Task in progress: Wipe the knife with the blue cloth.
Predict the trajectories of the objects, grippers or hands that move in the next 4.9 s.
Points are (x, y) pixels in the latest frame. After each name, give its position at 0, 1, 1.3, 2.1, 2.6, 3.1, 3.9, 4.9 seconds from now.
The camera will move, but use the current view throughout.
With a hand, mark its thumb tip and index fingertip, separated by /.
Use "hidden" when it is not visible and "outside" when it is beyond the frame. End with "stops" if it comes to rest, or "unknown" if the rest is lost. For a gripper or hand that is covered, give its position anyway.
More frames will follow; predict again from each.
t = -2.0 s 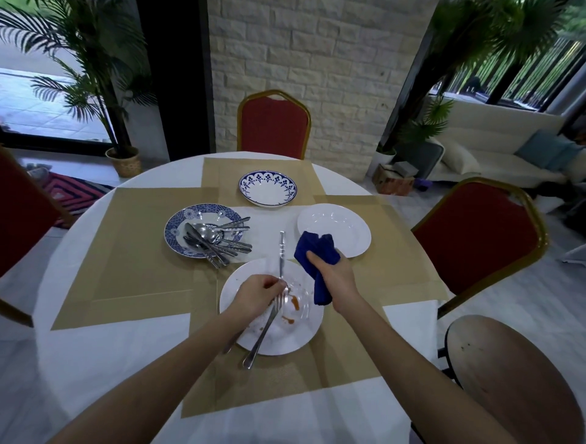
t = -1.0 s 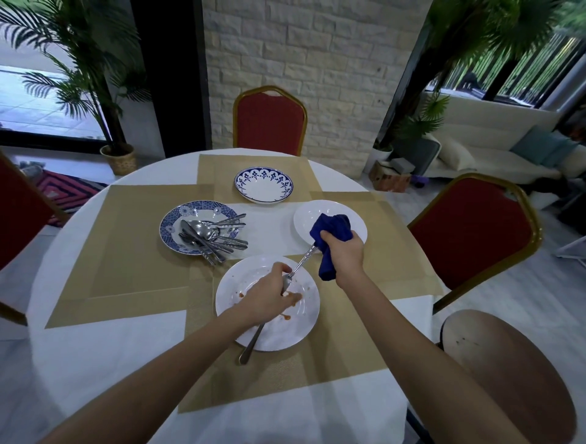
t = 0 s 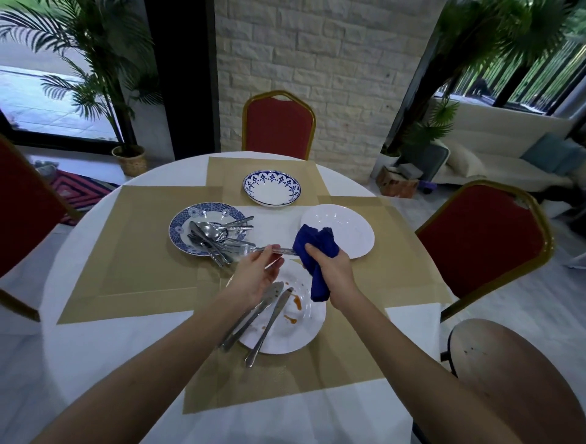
blue cloth: (316, 253) (309, 287) (305, 287) (313, 284) (316, 260) (329, 246) (327, 247) (310, 283)
silver fork: (274, 250) (207, 246) (210, 238) hidden hidden hidden hidden hidden
silver table knife: (269, 326) (269, 326) (269, 326) (279, 304) (289, 287) (293, 282) (299, 283) (278, 272)
left hand: (271, 248)/(280, 249) (213, 250)/(211, 249) (213, 245)/(218, 236) (278, 309)/(274, 309) (285, 294)/(288, 296) (289, 286)/(289, 298) (289, 284)/(299, 302) (282, 274)/(288, 277)
right hand: (307, 246)/(313, 244) (300, 280)/(309, 279) (299, 280)/(306, 278) (306, 276)/(313, 276) (309, 263)/(318, 265) (323, 248)/(332, 255) (320, 246)/(326, 245) (304, 291)/(308, 278)

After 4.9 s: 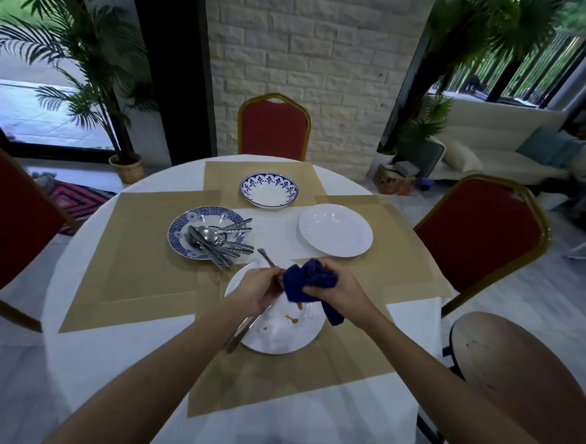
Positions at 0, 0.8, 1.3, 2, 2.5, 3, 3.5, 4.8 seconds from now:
blue cloth: (309, 282) (312, 246) (334, 234) (322, 235) (319, 250) (308, 271) (320, 286) (316, 287)
silver table knife: (277, 272) (292, 294) (299, 273) (285, 271) (262, 264) (216, 246) (205, 249) hidden
left hand: (282, 274)/(288, 277) (295, 278)/(299, 290) (303, 280)/(295, 284) (281, 273)/(286, 287) (280, 261)/(287, 273) (227, 251)/(234, 256) (208, 259)/(206, 260) (250, 303)/(243, 306)
right hand: (304, 290)/(308, 276) (307, 248)/(316, 241) (326, 228)/(336, 228) (314, 230)/(323, 228) (313, 239)/(324, 240) (301, 262)/(307, 258) (312, 277)/(318, 276) (305, 280)/(306, 283)

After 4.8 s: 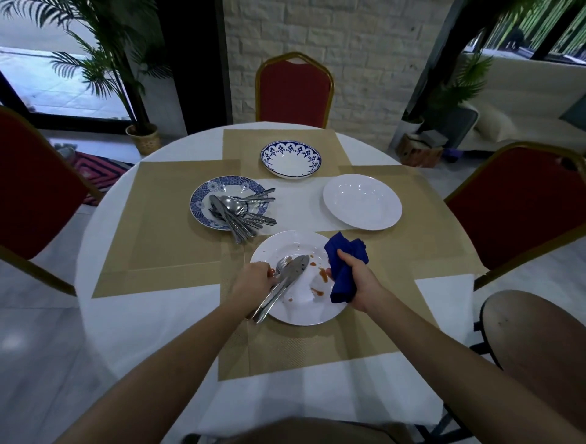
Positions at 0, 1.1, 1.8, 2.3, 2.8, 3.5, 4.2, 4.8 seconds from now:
blue cloth: (344, 261) (338, 216) (347, 210) (344, 210) (346, 223) (362, 204) (345, 213) (317, 210)
silver fork: (270, 277) (312, 254) (317, 241) (311, 234) (311, 231) (329, 231) (317, 240) (272, 210)
left hand: (275, 275)/(267, 277) (318, 247)/(315, 264) (315, 238)/(319, 261) (310, 216)/(315, 234) (310, 234)/(315, 237) (313, 240)/(324, 243) (311, 238)/(321, 249) (272, 202)/(282, 212)
right hand: (333, 253)/(333, 257) (334, 221)/(347, 223) (340, 206)/(346, 203) (335, 209)/(340, 202) (337, 222)/(341, 215) (356, 201)/(362, 194) (336, 211)/(341, 205) (309, 207)/(314, 200)

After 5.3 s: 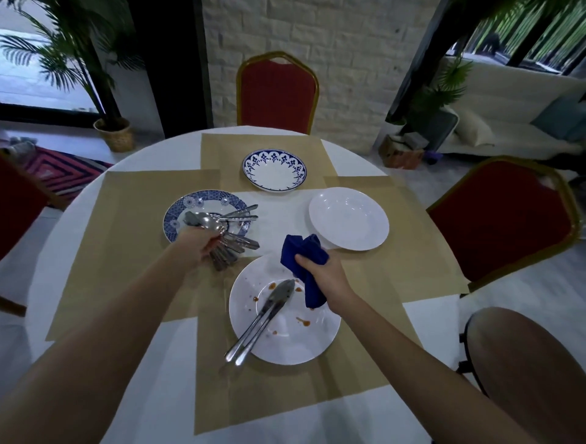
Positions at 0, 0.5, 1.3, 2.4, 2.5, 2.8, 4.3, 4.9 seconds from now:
blue cloth: (304, 261) (313, 270) (326, 279) (317, 244) (311, 251) (346, 224) (352, 230) (328, 284)
silver table knife: (255, 322) (255, 322) (261, 318) (295, 282) (294, 286) (301, 273) stops
left hand: (218, 231)/(213, 231) (206, 243)/(210, 237) (263, 317)/(249, 326) (292, 268)/(301, 274) (291, 270)/(299, 277) (306, 277)/(302, 278) (290, 268)/(288, 263) (300, 269)/(303, 271)
right hand: (295, 256)/(301, 250) (304, 263)/(310, 260) (321, 270)/(325, 268) (310, 250)/(321, 246) (305, 256)/(318, 254) (337, 221)/(344, 224) (341, 225)/(355, 217) (320, 291)/(321, 273)

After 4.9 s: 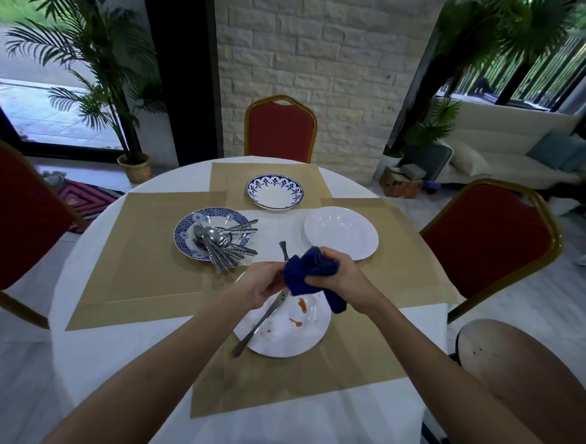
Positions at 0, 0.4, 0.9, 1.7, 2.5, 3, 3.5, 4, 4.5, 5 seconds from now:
blue cloth: (311, 274) (316, 246) (327, 236) (323, 240) (309, 263) (326, 284) (320, 281) (306, 271) (300, 266) (316, 251)
silver table knife: (287, 267) (302, 291) (295, 283) (288, 279) (230, 239) (216, 237) (218, 243) stops
silver table knife: (261, 321) (261, 321) (261, 321) (261, 321) (261, 321) (261, 321) (262, 315) (281, 297) (285, 289) (295, 280)
left hand: (290, 267)/(293, 269) (305, 278)/(306, 280) (289, 282)/(302, 285) (283, 281)/(286, 281) (237, 244)/(241, 250) (222, 244)/(219, 250) (272, 315)/(257, 312) (283, 300)/(278, 306) (287, 288)/(283, 298) (287, 280)/(294, 295)
right hand: (305, 280)/(305, 264) (309, 248)/(316, 243) (318, 235)/(325, 228) (316, 234)/(323, 234) (302, 254)/(308, 255) (318, 275)/(322, 282) (313, 274)/(319, 279) (299, 276)/(308, 271) (296, 272)/(309, 268) (310, 254)/(321, 253)

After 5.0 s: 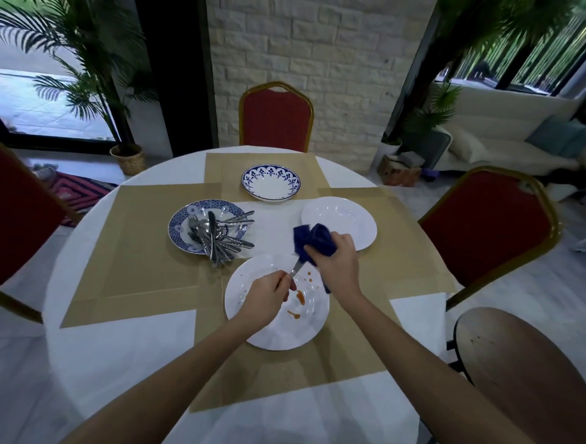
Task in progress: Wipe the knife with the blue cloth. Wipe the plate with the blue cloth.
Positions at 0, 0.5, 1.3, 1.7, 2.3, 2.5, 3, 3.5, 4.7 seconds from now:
blue cloth: (314, 244) (327, 239) (320, 259) (337, 238) (327, 238) (333, 235) (320, 249) (309, 239) (277, 280)
silver table knife: (292, 274) (292, 272) (289, 256) (293, 275) (304, 291) (302, 287) (292, 285) (266, 255) (197, 236)
left hand: (285, 273)/(292, 289) (283, 273)/(289, 289) (280, 246)/(292, 254) (296, 272)/(301, 270) (309, 279)/(315, 280) (303, 277)/(316, 279) (296, 272)/(307, 285) (272, 248)/(281, 261) (194, 244)/(194, 243)
right hand: (308, 246)/(318, 245) (319, 234)/(330, 231) (311, 271)/(311, 252) (326, 237)/(337, 232) (319, 239)/(328, 231) (323, 231)/(333, 224) (311, 248)/(320, 241) (303, 230)/(310, 229) (269, 289)/(275, 273)

